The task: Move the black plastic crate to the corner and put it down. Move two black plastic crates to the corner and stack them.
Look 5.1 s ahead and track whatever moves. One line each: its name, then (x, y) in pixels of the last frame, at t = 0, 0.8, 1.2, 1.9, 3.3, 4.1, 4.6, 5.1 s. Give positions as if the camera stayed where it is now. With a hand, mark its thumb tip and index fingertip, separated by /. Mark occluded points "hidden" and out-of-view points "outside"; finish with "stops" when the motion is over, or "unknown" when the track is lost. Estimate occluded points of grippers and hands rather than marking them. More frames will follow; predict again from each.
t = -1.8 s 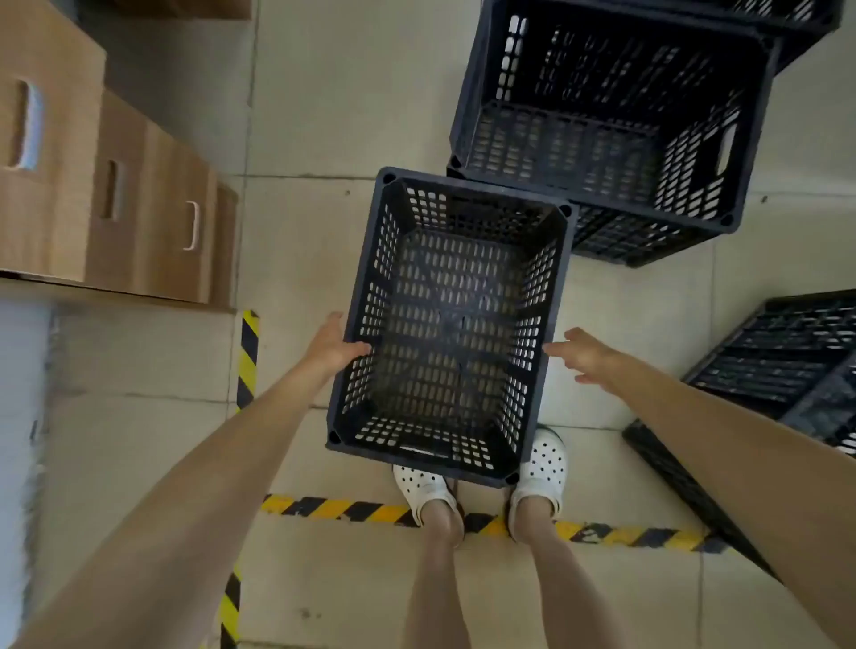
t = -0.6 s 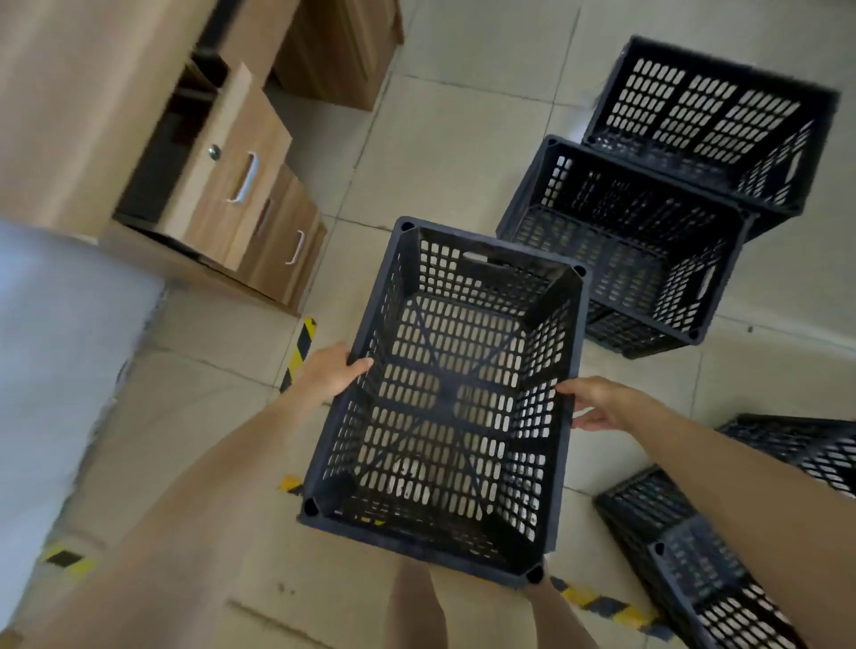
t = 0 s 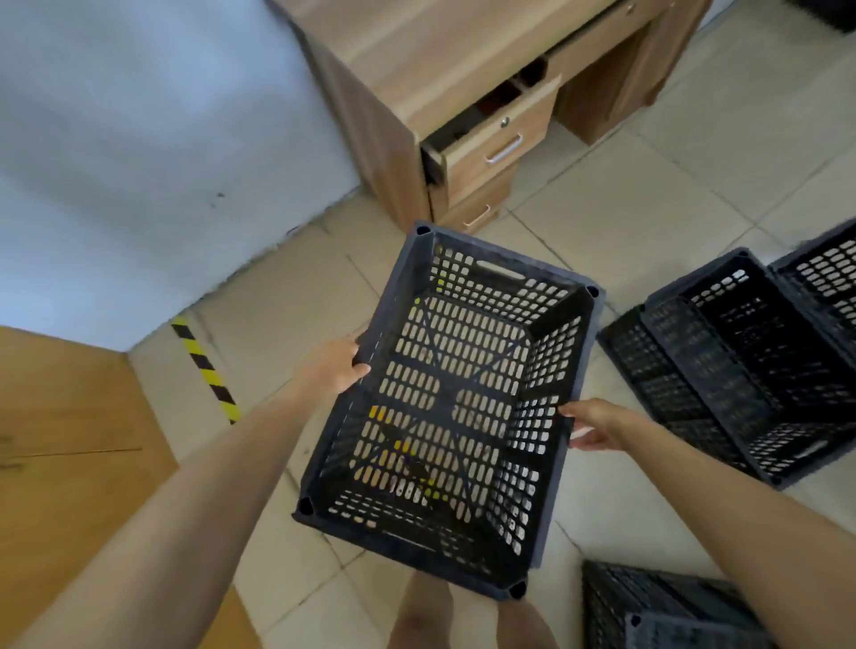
black plastic crate: (451, 405) (242, 358) (231, 312) (294, 280) (285, 280) (288, 268) stops
left hand: (368, 365)/(358, 366) (59, 330)/(48, 360) (50, 255)/(67, 304) (191, 288)/(185, 294) (213, 258)/(208, 259) outside outside outside
right hand: (559, 411)/(565, 415) (251, 250)/(291, 274) (236, 193)/(253, 212) (288, 189)/(291, 195) (264, 211)/(268, 216) outside outside outside

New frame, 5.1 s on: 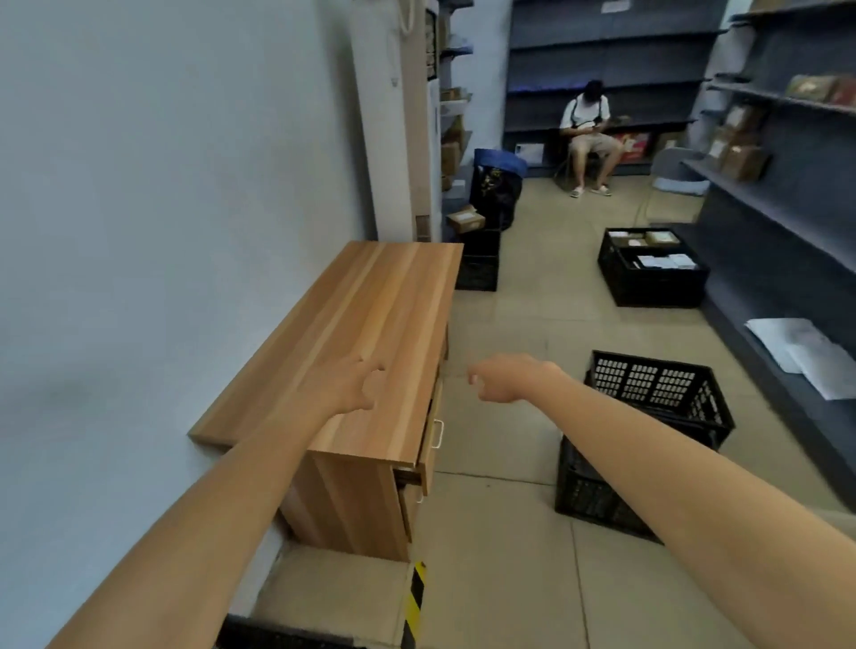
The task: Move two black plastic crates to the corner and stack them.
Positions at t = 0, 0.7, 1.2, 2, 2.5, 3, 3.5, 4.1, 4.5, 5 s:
left hand: (375, 404)/(385, 365) (706, 374)/(715, 347) (721, 334)/(730, 317) (665, 300)/(664, 288) (668, 306)/(654, 298) (662, 367)/(639, 363) (682, 390)/(653, 395) (686, 446)/(656, 454) (667, 472)/(642, 478) (664, 485)/(657, 491)
right hand: (483, 388)/(473, 382) outside (829, 323)/(817, 326) (710, 277)/(703, 285) (688, 281)/(683, 289) (660, 333)/(649, 341) (666, 350)/(655, 356) (668, 399)/(651, 401) (654, 411)/(633, 409) (654, 425)/(633, 422)

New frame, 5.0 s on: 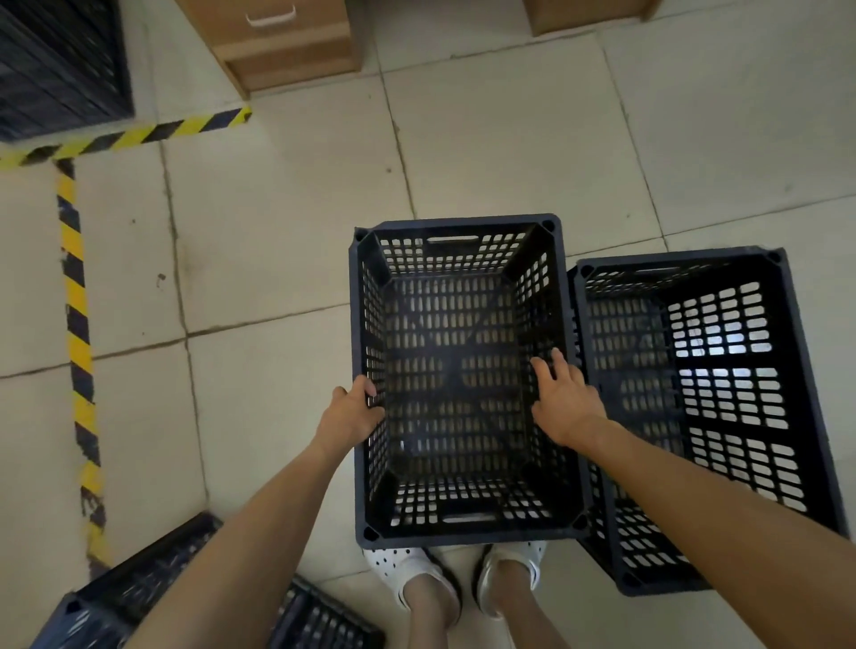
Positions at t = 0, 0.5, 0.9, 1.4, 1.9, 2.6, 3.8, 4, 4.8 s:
black plastic crate: (461, 379) (417, 389) (401, 413) (184, 370) hidden hidden outside outside outside
left hand: (381, 408)/(370, 396) (321, 426)/(287, 389) (275, 402)/(245, 408) outside unknown
right hand: (537, 400)/(536, 353) (493, 395)/(530, 354) (486, 389)/(509, 376) (217, 166)/(256, 198) unknown

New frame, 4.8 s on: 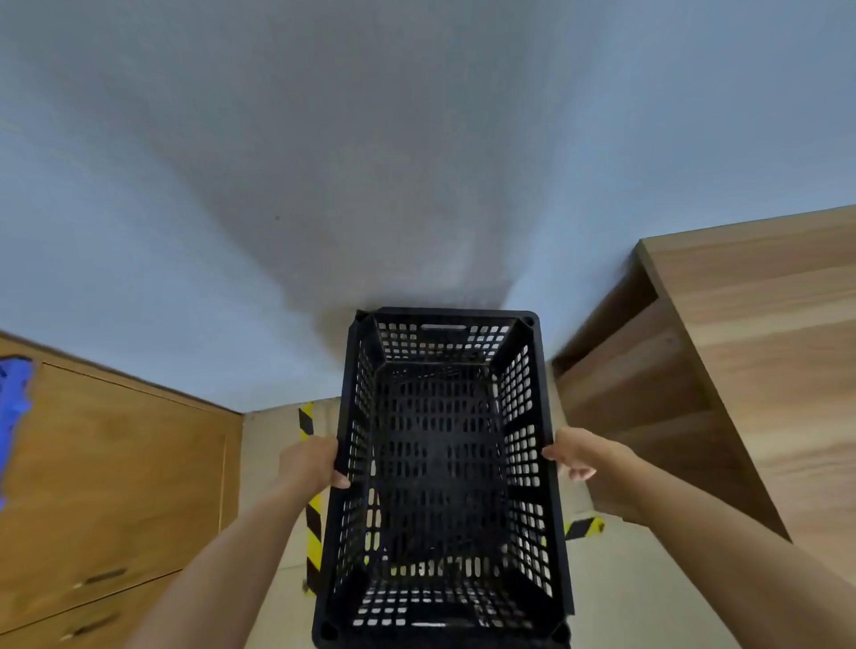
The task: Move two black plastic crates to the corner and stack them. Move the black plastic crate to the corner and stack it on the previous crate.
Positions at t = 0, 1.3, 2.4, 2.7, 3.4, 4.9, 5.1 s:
black plastic crate: (441, 475) (441, 451) (454, 447) stops
left hand: (345, 477)/(330, 455) (364, 468)/(345, 454) (480, 376)/(493, 358) (699, 462)/(713, 448) outside unknown
right hand: (549, 447)/(554, 457) (527, 423)/(529, 412) (684, 437)/(670, 439) outside outside unknown

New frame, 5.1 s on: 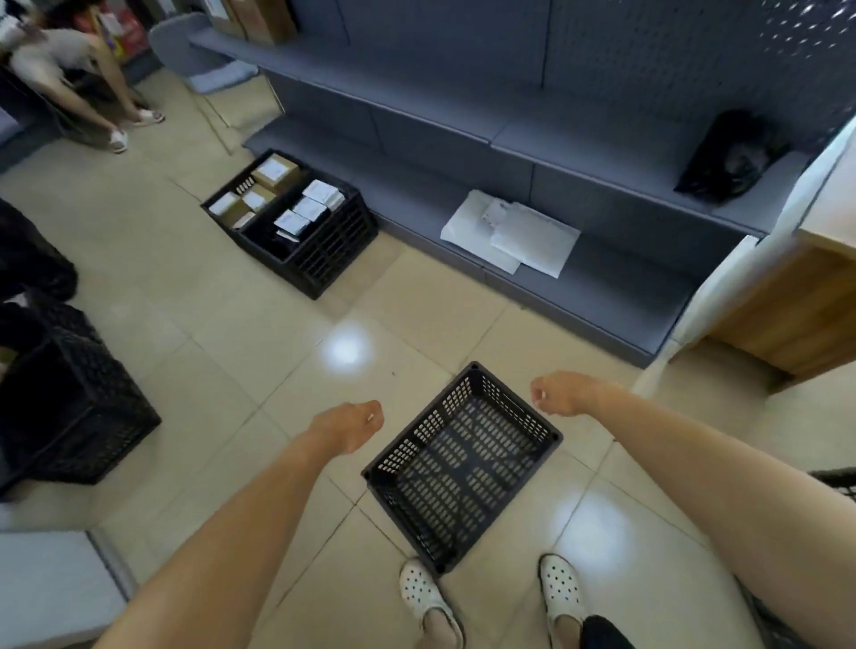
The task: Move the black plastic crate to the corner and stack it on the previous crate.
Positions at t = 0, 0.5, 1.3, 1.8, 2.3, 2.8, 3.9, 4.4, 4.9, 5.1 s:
black plastic crate with white label: (461, 466) (461, 466) (456, 468) (453, 468) (461, 441) (559, 433) hidden hidden hidden hidden
left hand: (376, 414)/(375, 422) (393, 383)/(397, 383) (417, 439)/(418, 412) (423, 424)/(418, 414) (440, 359)/(426, 357) (636, 274)/(577, 279) unknown
right hand: (542, 401)/(541, 405) (501, 435)/(505, 440) (487, 502)/(505, 508) (493, 496)/(497, 502) (531, 486)/(531, 497) (736, 592)/(728, 617) unknown

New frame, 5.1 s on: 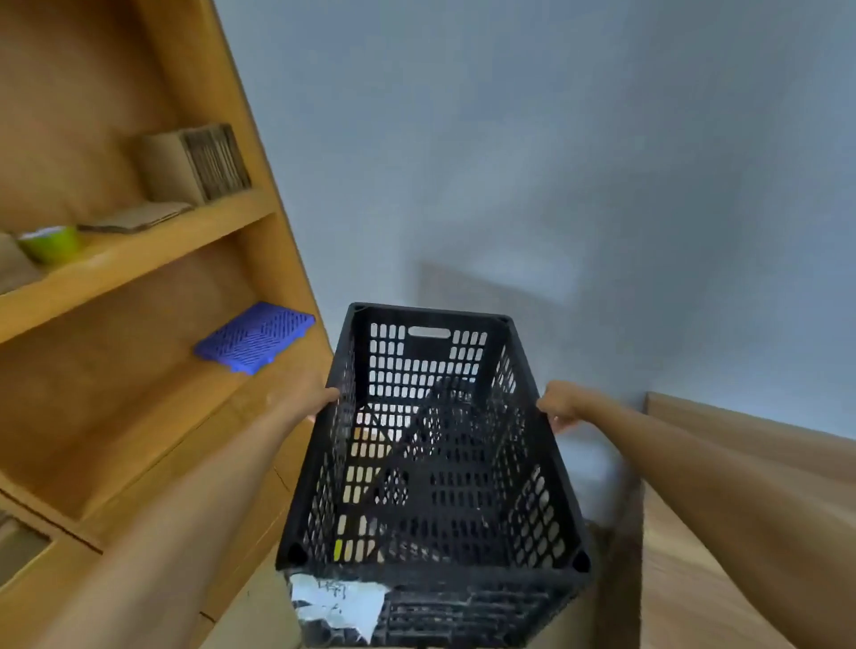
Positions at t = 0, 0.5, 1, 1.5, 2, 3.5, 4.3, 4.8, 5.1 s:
black plastic crate with white label: (428, 475) (463, 398) (447, 402) (433, 400) (445, 404) (443, 405) (447, 406) stops
left hand: (336, 389)/(316, 399) (417, 337)/(403, 338) (401, 358)/(387, 354) (387, 355)/(375, 356) (399, 356)/(385, 357) (395, 358)/(381, 363) (366, 414)/(364, 394) (483, 508)/(468, 502) (451, 511)/(463, 494)
right hand: (545, 408)/(545, 415) (561, 401)/(568, 405) (521, 406)/(534, 408) (502, 404)/(514, 409) (518, 405)/(532, 405) (512, 405)/(528, 409) (516, 402)/(525, 405) (494, 449)/(520, 442) (492, 450)/(510, 444)

